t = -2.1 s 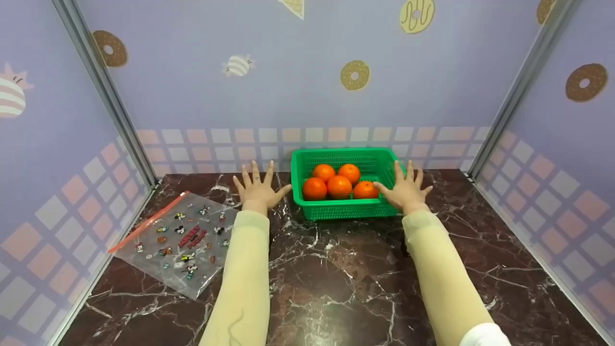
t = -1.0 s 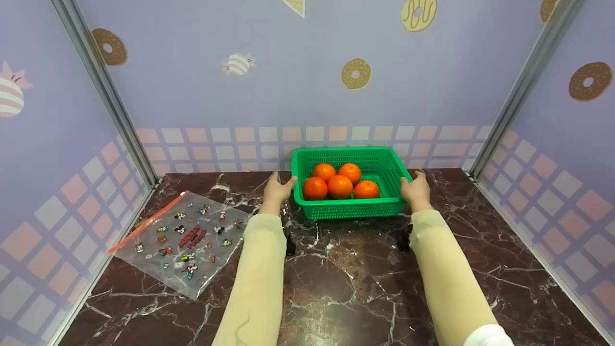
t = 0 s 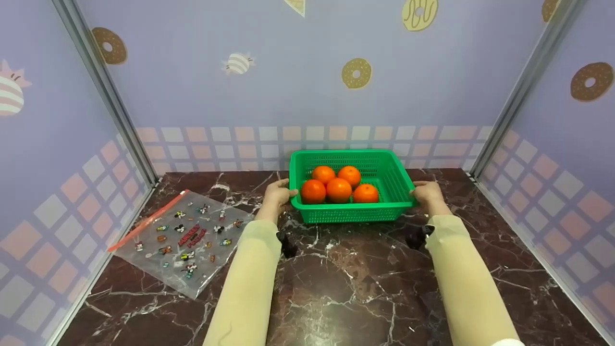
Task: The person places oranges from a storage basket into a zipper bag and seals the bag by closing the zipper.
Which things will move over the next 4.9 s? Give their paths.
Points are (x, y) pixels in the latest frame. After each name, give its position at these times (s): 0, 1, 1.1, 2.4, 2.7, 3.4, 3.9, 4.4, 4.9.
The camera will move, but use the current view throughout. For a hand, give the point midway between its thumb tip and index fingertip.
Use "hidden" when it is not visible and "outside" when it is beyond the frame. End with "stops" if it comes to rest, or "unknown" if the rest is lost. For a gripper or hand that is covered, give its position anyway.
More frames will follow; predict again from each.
green plastic basket: (351, 186) (348, 201) (349, 202) (349, 223) stops
orange: (365, 195) (364, 212) (364, 212) (366, 236) stops
orange: (349, 176) (346, 190) (347, 191) (347, 209) stops
left hand: (290, 181) (282, 197) (282, 199) (278, 222) (278, 223) (278, 224) (277, 227) (232, 213) (216, 228)
right hand: (408, 185) (408, 199) (409, 200) (414, 224) (413, 218) stops

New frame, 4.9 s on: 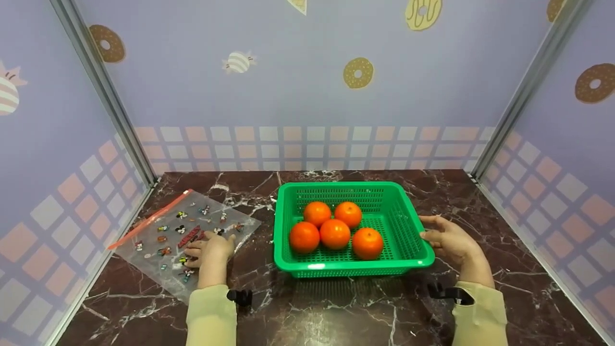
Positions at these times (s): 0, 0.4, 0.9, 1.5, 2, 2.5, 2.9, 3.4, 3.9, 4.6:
clear zipper bag with red seal: (184, 239) (195, 244) (209, 241) (210, 244) (210, 253) (205, 262) (201, 263) stops
left hand: (215, 230) (208, 234) (222, 245) (213, 232) (217, 232) (215, 243) (215, 244) (253, 236) (255, 239) (245, 236)

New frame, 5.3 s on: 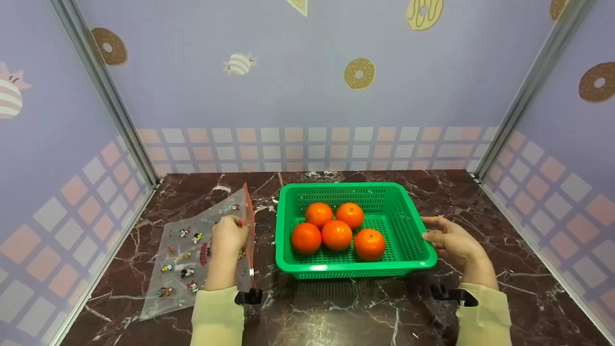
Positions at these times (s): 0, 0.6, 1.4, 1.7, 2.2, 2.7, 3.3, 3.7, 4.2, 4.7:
clear zipper bag with red seal: (206, 258) (217, 251) (223, 251) (223, 251) (225, 250) (233, 247) (240, 218) (243, 223) (246, 228) (249, 229)
left hand: (241, 222) (250, 217) (256, 218) (255, 218) (257, 215) (254, 207) (203, 198) (213, 195) (231, 194) (235, 195)
right hand: (417, 222) (417, 223) (346, 210) (299, 214) (260, 223) (264, 222) (281, 208) (290, 205) (286, 205) (286, 200)

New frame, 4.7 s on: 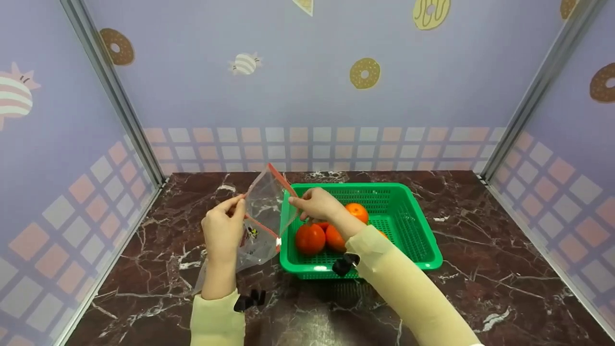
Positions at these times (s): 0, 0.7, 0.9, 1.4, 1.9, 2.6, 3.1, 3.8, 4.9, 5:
orange: (374, 244) (374, 244) (374, 244) (374, 244) (374, 244) (372, 245) (371, 246) (372, 242) (371, 229) (371, 228)
right hand: (290, 200) (311, 207) (324, 210) (342, 215) (356, 219) (359, 232) (359, 239) (362, 231) (364, 219) (363, 217)

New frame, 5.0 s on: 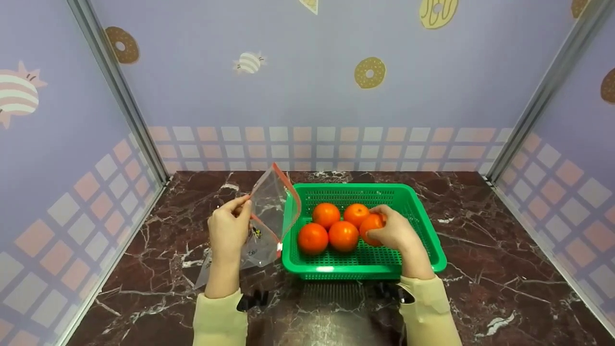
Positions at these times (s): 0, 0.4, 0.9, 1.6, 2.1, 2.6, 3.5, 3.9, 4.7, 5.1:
orange: (375, 230) (371, 223) (364, 213) (332, 197) (299, 193) (275, 206) (253, 238) stops
right hand: (367, 218) (363, 211) (357, 202) (325, 187) (291, 184) (266, 195) (272, 189) (278, 187) (303, 182) (316, 185)

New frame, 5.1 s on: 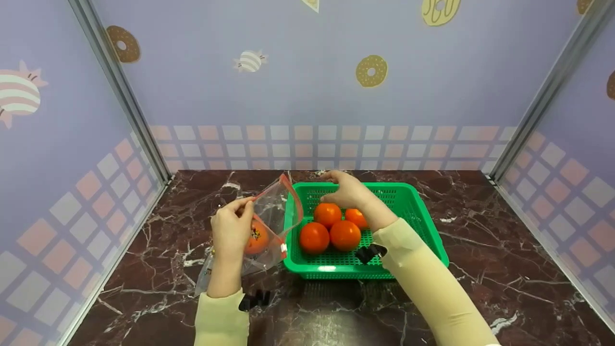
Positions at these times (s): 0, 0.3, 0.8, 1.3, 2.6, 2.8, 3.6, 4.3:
orange: (358, 217) (358, 217) (358, 217) (358, 217) (362, 216) (362, 215) (363, 203) (357, 195)
right hand: (317, 184) (325, 192) (338, 200) (348, 203) (351, 206) (352, 204) (353, 192) (349, 183)

